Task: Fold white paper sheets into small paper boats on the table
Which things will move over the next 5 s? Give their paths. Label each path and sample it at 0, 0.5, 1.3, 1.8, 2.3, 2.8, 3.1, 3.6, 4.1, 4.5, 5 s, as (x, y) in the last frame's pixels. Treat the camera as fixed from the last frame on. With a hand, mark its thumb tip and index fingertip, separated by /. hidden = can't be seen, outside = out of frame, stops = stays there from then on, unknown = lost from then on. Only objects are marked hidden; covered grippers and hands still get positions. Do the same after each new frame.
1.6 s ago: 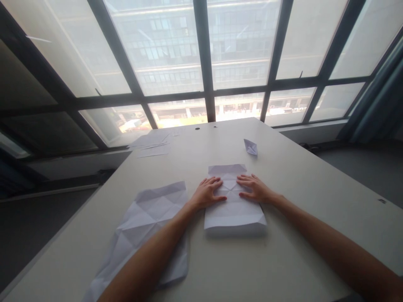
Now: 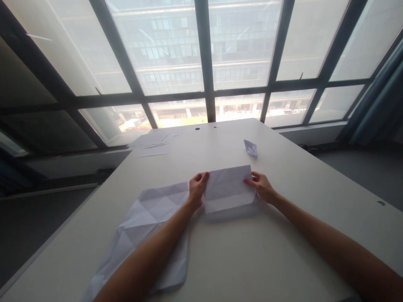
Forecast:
white paper sheet being folded into a boat: (229, 188) (230, 176) (229, 195) (231, 201) (231, 197) (230, 189) (228, 190) (229, 199) (231, 186) stops
left hand: (208, 172)/(209, 176) (217, 180)/(219, 183) (233, 203)/(234, 188) (237, 208)/(235, 184) (229, 199)/(225, 180) (226, 190)/(223, 180) (219, 186)/(218, 179) (220, 187)/(219, 174) (221, 184)/(220, 175) (222, 183)/(219, 171) (220, 181)/(219, 182)
right hand: (245, 181)/(242, 176) (246, 178)/(245, 171) (243, 188)/(242, 175) (232, 196)/(231, 180) (239, 187)/(240, 175) (244, 182)/(243, 176) (241, 185)/(242, 175) (242, 186)/(238, 178) (243, 178)/(246, 166) (245, 177)/(249, 164) (243, 179)/(243, 179)

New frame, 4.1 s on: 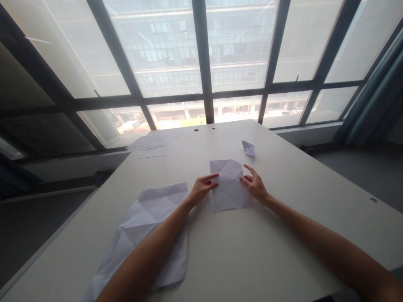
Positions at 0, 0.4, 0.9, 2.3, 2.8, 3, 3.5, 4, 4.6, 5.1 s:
white paper sheet being folded into a boat: (229, 185) (231, 185) (230, 185) (232, 195) stops
left hand: (219, 184)/(219, 175) (220, 183)/(217, 171) (218, 181)/(217, 182) (234, 203)/(232, 186) (232, 202)/(226, 184) (232, 200)/(223, 183) (229, 196)/(225, 183) (215, 187)/(223, 177) (228, 196)/(231, 183) (227, 197)/(226, 183)
right hand: (241, 177)/(243, 166) (242, 177)/(247, 164) (241, 179)/(241, 179) (237, 186)/(230, 180) (232, 193)/(233, 181) (238, 188)/(241, 177) (230, 195)/(229, 182) (234, 193)/(234, 180) (229, 194)/(225, 181) (232, 193)/(233, 180)

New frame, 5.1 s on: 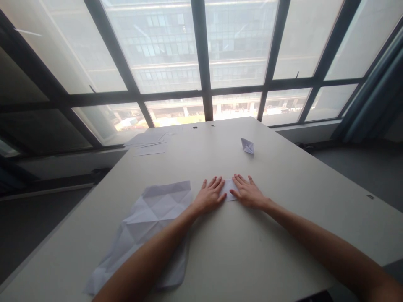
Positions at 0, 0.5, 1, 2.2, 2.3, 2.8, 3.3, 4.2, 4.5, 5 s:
white paper sheet being folded into a boat: (229, 190) (229, 191) (226, 191) (228, 184) (229, 184) (232, 182) (229, 192) (229, 194) stops
left hand: (226, 194)/(226, 181) (228, 195)/(227, 180) (226, 191)/(220, 178) (219, 183)/(221, 178) (220, 185)/(222, 176) (214, 183)/(221, 176) (216, 186)/(220, 186) (220, 190)/(224, 181) stops
right hand: (231, 190)/(232, 178) (232, 184)/(228, 172) (230, 191)/(230, 179) (230, 193)/(232, 178) (230, 191)/(232, 178) (245, 172)/(246, 179) (247, 184)/(248, 186) (241, 189)/(229, 184) (241, 192)/(228, 189) (244, 194)/(228, 193)

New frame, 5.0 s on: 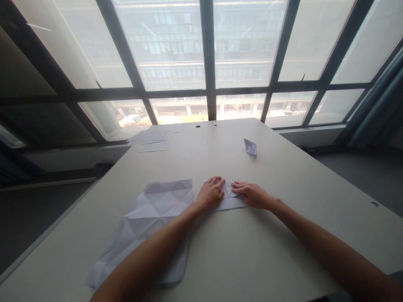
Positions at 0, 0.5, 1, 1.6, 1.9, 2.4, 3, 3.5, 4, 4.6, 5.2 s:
left hand: (221, 190)/(225, 180) (229, 192)/(227, 179) (229, 194)/(226, 179) (229, 194)/(226, 179) (229, 195)/(227, 179) (229, 193)/(225, 177) (229, 193)/(226, 179) (230, 196)/(226, 179) (230, 196)/(226, 179) (218, 183)/(212, 174) (218, 183)/(219, 167)
right hand: (245, 195)/(229, 193) (237, 192)/(229, 190) (230, 204)/(236, 186) (232, 193)/(227, 181) (231, 196)/(226, 183) (231, 197)/(225, 184) (233, 200)/(226, 190) (236, 193)/(227, 183) (248, 181)/(244, 171) (238, 191)/(233, 181) (237, 191)/(232, 180)

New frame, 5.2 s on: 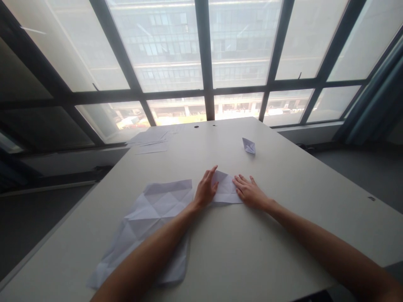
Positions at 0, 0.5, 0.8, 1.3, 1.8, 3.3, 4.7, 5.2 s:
white paper sheet being folded into a boat: (225, 189) (230, 191) (231, 192) (232, 193) (233, 194) (236, 202) (234, 203) (231, 200)
left hand: (217, 182)/(218, 167) (226, 191)/(229, 190) (226, 194)/(232, 186) (227, 195)/(233, 189) (227, 195)/(235, 189) (231, 200)/(236, 192) (231, 198)/(236, 190) (222, 187)/(219, 177)

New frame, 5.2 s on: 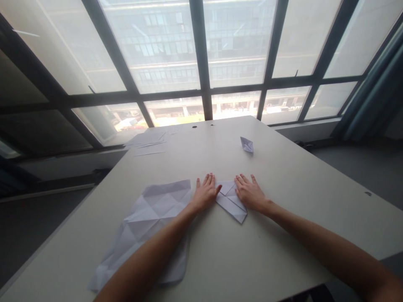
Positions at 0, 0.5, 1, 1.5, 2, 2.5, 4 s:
white paper sheet being folded into a boat: (230, 199) (233, 198) (232, 199) (228, 179) (229, 168) (225, 174) (229, 183)
left hand: (221, 187)/(217, 176) (233, 199)/(237, 188) (230, 197)/(235, 189) (221, 179)/(222, 169) (230, 185)/(233, 186) (208, 172)/(212, 171) (229, 194)/(231, 182)
right hand: (236, 189)/(233, 179) (238, 187)/(238, 179) (239, 184)/(237, 184) (240, 179)/(243, 181) (232, 183)/(233, 180) (228, 191)/(227, 187) (232, 190)/(230, 178)

